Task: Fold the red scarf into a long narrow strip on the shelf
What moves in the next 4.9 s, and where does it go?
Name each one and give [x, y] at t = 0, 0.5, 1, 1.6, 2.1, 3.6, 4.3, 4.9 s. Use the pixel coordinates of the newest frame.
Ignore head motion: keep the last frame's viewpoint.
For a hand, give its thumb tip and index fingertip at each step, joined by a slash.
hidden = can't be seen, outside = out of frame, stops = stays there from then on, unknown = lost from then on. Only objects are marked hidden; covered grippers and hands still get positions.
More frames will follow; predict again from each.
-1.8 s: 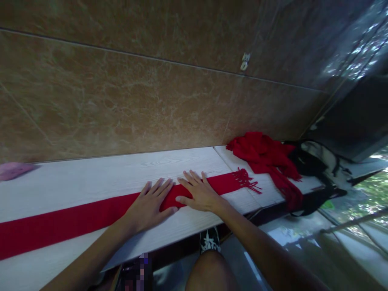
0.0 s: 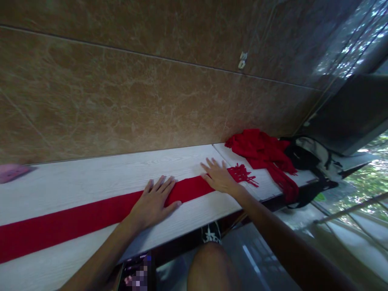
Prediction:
long red fringed scarf: [112, 210] [118, 208] [106, 212] [113, 210] [114, 209] [121, 207] [113, 210] [113, 207]
left hand: [179, 203]/[176, 181] [178, 203]/[175, 181] [180, 202]/[176, 181] [181, 203]/[176, 181] [178, 199]/[175, 181] [67, 236]/[82, 219] [62, 227]/[73, 219] [63, 229]/[88, 206]
right hand: [200, 176]/[199, 165] [195, 179]/[193, 169] [215, 169]/[212, 161] [209, 171]/[206, 165] [209, 171]/[207, 165] [214, 174]/[211, 166] [153, 199]/[153, 196] [134, 208]/[132, 199]

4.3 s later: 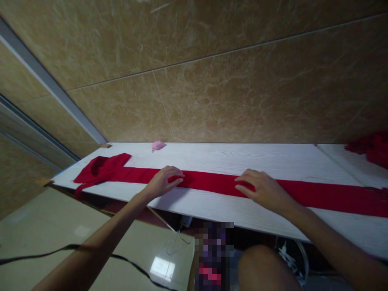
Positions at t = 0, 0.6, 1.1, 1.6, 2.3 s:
left hand: [183, 180]/[185, 178] [181, 182]/[190, 173] [179, 177]/[190, 170] [162, 172]/[173, 166] [140, 176]/[151, 166]
right hand: [237, 185]/[235, 183] [218, 186]/[217, 179] [230, 179]/[219, 175] [253, 177]/[239, 172] [281, 179]/[262, 171]

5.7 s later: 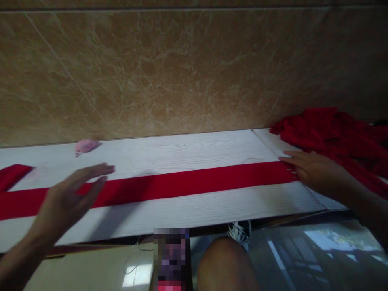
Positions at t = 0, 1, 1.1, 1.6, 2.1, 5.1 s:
right hand: [292, 168]/[278, 163] [274, 184]/[271, 186] [275, 183]/[271, 185] [228, 174]/[224, 162] [259, 168]/[254, 157] unknown

